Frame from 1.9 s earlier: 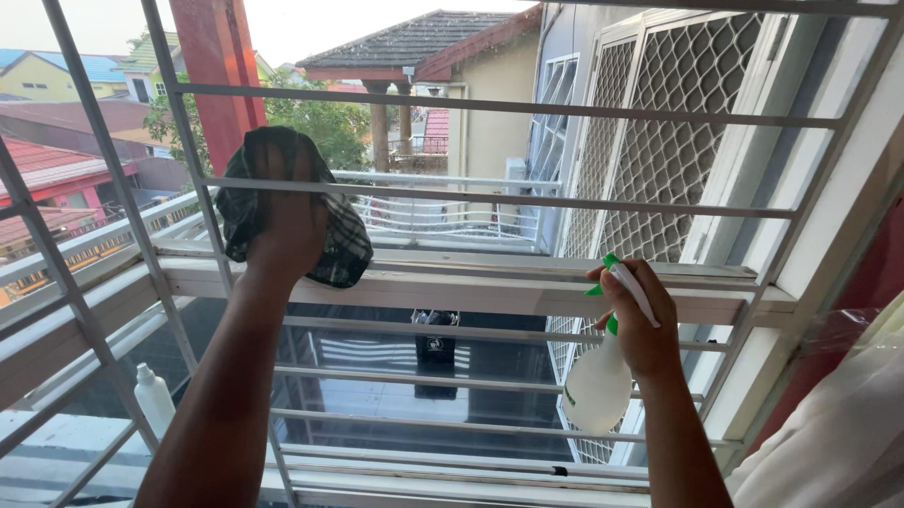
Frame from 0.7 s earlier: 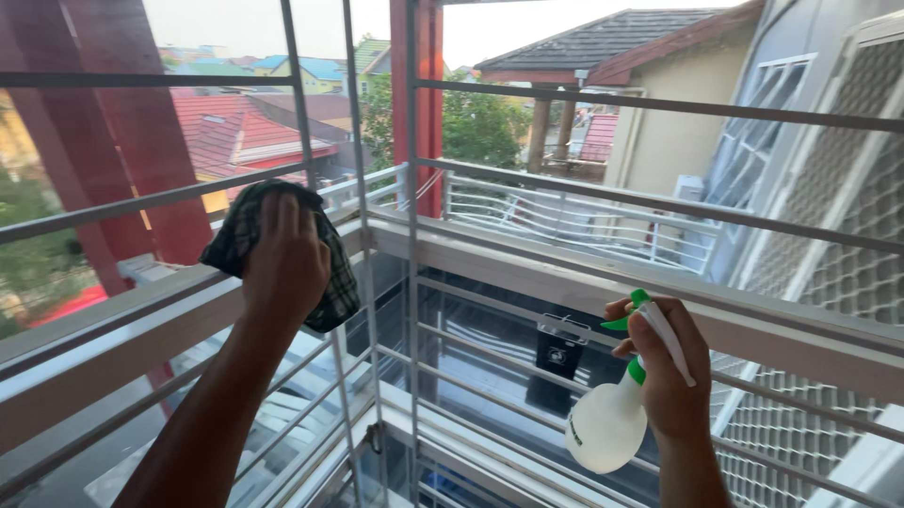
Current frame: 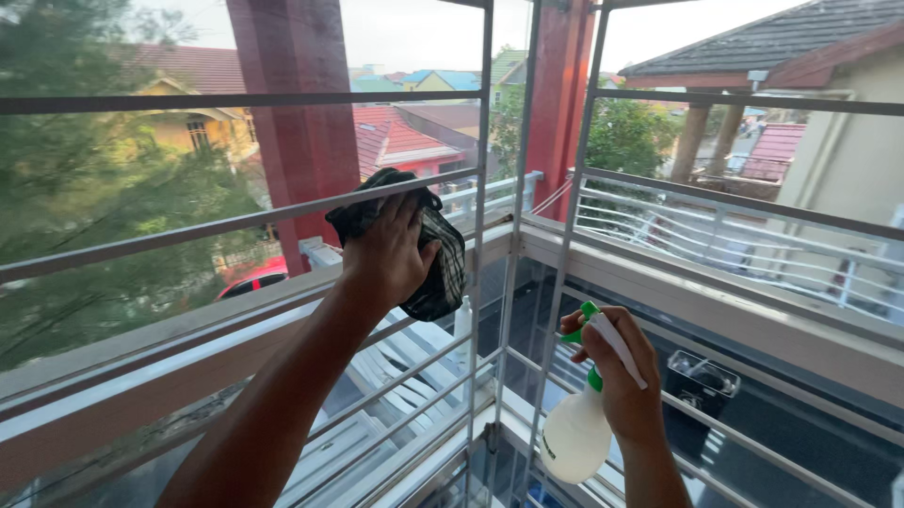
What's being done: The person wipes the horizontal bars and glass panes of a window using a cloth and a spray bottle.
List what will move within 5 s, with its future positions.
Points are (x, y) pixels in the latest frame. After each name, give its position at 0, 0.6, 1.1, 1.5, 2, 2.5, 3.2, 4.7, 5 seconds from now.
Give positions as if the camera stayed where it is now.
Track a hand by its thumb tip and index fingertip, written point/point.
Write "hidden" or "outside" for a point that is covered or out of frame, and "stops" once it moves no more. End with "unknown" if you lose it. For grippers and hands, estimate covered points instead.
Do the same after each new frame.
dark plaid cloth: (405, 240) (396, 231) (346, 249) (341, 247) (258, 281) (302, 276) (189, 319) outside outside
white spray bottle with green trigger: (582, 409) (527, 399) (519, 404) (468, 418) (429, 374) (393, 358) stops
left hand: (441, 242)/(418, 203) (425, 239)/(420, 192) (375, 248)/(370, 210) (371, 254)/(367, 209) (291, 281)/(285, 228) (331, 280)/(337, 231) (217, 317)/(211, 256) outside outside
right hand: (589, 328)/(577, 324) (520, 318)/(507, 315) (503, 326)/(489, 328) (453, 340)/(440, 337) (414, 293)/(402, 289) (385, 268)/(373, 265) (379, 277)/(374, 276) stops

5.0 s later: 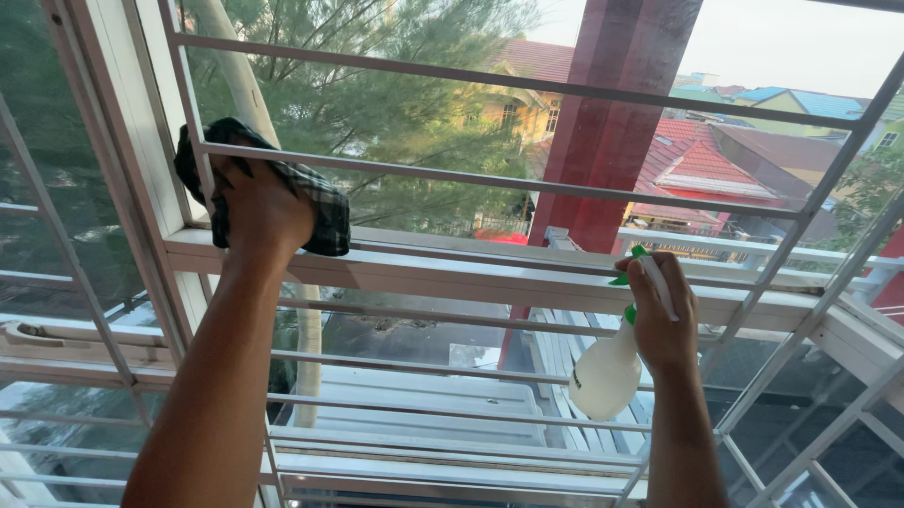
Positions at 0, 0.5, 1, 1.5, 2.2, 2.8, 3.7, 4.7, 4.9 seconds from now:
dark plaid cloth: (260, 188) (245, 170) (266, 191) (345, 158) (395, 166) (433, 182) (429, 177) (445, 210) (446, 205)
white spray bottle with green trigger: (612, 349) (614, 348) (612, 349) (616, 355) (615, 356) (614, 358) (633, 372) (654, 384) (657, 381)
left hand: (298, 185)/(232, 140) (299, 167)/(210, 126) (308, 186)/(238, 142) (417, 194)/(396, 105) (451, 195)/(467, 133) (461, 220)/(508, 166) (462, 216)/(496, 140) (477, 251)/(496, 217) (481, 237)/(503, 198)
right hand: (636, 264)/(628, 265) (639, 264)/(632, 267) (638, 267)/(628, 269) (635, 268)/(627, 267) (634, 265)/(625, 268) (627, 268)/(615, 263) (660, 271)/(626, 274) (682, 320)/(665, 287) (681, 318)/(662, 276)

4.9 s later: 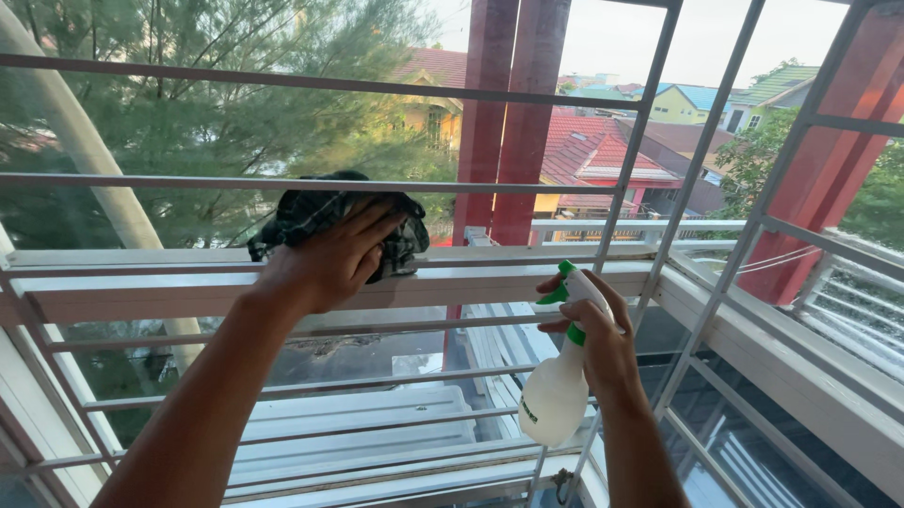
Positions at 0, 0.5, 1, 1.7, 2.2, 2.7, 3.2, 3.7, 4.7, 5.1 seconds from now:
dark plaid cloth: (340, 226) (350, 187) (364, 212) (388, 207) (397, 196) (403, 173) (407, 194) (440, 179) (464, 179) (483, 194)
white spray bottle with green trigger: (559, 373) (550, 379) (551, 383) (556, 378) (561, 378) (570, 383) (567, 386) (562, 380) (583, 354) (603, 356)
left hand: (381, 254)/(401, 212) (390, 223)/(406, 151) (411, 244)/(426, 205) (444, 246)/(445, 203) (439, 236)/(458, 189) (436, 215)/(465, 155) (438, 235)/(471, 204) (456, 208)/(508, 169) (504, 219)/(538, 151) (514, 226)/(544, 221)
right hand: (573, 310)/(555, 272) (564, 318)/(538, 289) (563, 319)/(541, 286) (566, 310)/(545, 293) (574, 308)/(550, 291) (579, 310)/(559, 294) (582, 303)/(560, 293) (589, 298)/(568, 284) (589, 272)/(579, 249) (605, 275)/(588, 252)

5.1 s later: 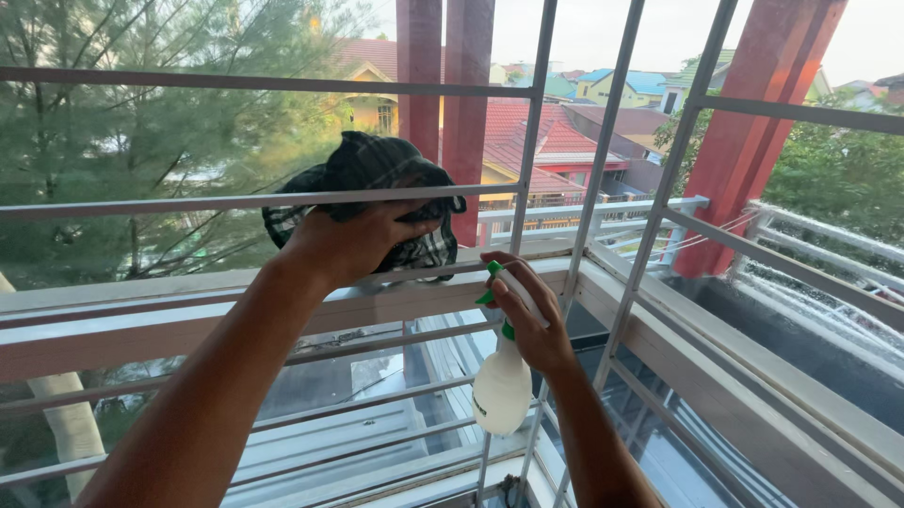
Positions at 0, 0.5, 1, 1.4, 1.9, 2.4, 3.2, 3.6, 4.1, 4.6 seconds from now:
dark plaid cloth: (369, 205) (410, 210) (439, 210) (419, 177) (338, 181) (302, 192) (241, 194) (226, 194) (206, 195) (201, 197)
white spray bottle with green trigger: (503, 364) (506, 368) (509, 368) (505, 367) (499, 365) (495, 364) (490, 364) (492, 362) (474, 353) (451, 356)
left hand: (404, 237)/(439, 228) (438, 239)/(464, 243) (461, 236)/(499, 237) (456, 216)/(491, 163) (398, 215)/(415, 159) (363, 234)/(379, 168) (312, 231)/(320, 164) (300, 232)/(308, 163) (282, 233)/(291, 166) (276, 234)/(285, 166)
right hand: (498, 281)/(485, 258) (501, 283)/(487, 261) (507, 282)/(491, 260) (504, 283)/(489, 261) (503, 276)/(485, 262) (501, 276)/(480, 262) (498, 276)/(479, 262) (498, 271)/(481, 261) (483, 266)/(465, 262) (465, 265)/(443, 267)

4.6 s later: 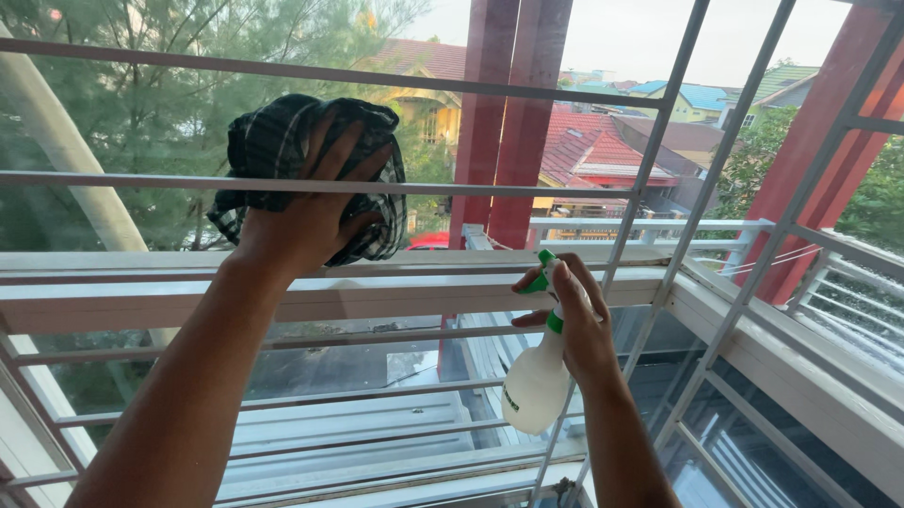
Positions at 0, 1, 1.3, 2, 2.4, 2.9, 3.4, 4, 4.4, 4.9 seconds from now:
dark plaid cloth: (311, 179) (274, 171) (261, 184) (231, 164) (201, 177) (118, 144) (112, 178) (153, 176) (112, 172) (110, 211)
white spray bottle with green trigger: (541, 358) (523, 369) (532, 368) (540, 368) (541, 368) (539, 365) (552, 362) (584, 365) (574, 376) (554, 373)
left hand: (373, 220)/(391, 154) (343, 206)/(350, 139) (321, 218)/(349, 161) (302, 199)/(299, 123) (280, 198)/(258, 125) (198, 161)/(124, 73) (188, 155)/(61, 118) (227, 187)/(145, 118) (198, 179)/(95, 95) (191, 198)/(82, 158)
right hand: (565, 267)/(535, 267) (531, 293)/(516, 269) (537, 294)/(522, 269) (553, 294)/(541, 273) (552, 296)/(536, 272) (542, 298)/(527, 272) (552, 294)/(538, 270) (598, 291)/(584, 268) (589, 291)/(578, 272) (570, 295)/(558, 276)

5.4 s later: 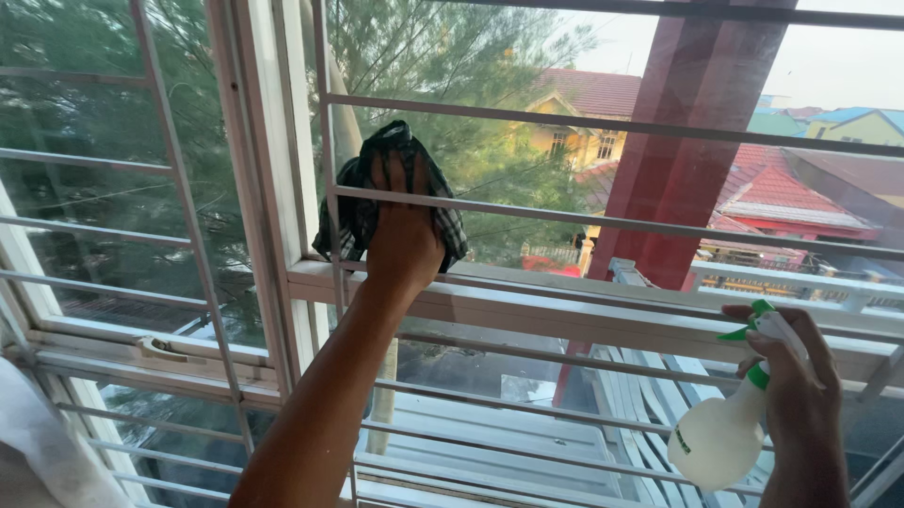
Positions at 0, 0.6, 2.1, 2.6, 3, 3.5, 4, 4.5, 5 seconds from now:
dark plaid cloth: (391, 198) (396, 193) (433, 191) (455, 203) (462, 182) (467, 198) (479, 188) (489, 182) (488, 202)
left hand: (431, 217)/(416, 155) (435, 214)/(443, 149) (474, 223)/(498, 163) (502, 228)/(518, 171) (507, 220)/(526, 152) (509, 236)/(531, 171) (525, 225)/(551, 157) (534, 224)/(557, 151) (534, 238)/(559, 183)
right hand: (753, 342)/(747, 322) (749, 338)/(737, 315) (745, 334)/(730, 310) (745, 334)/(729, 308) (741, 333)/(724, 307) (739, 331)/(729, 310) (732, 333)/(715, 304) stops

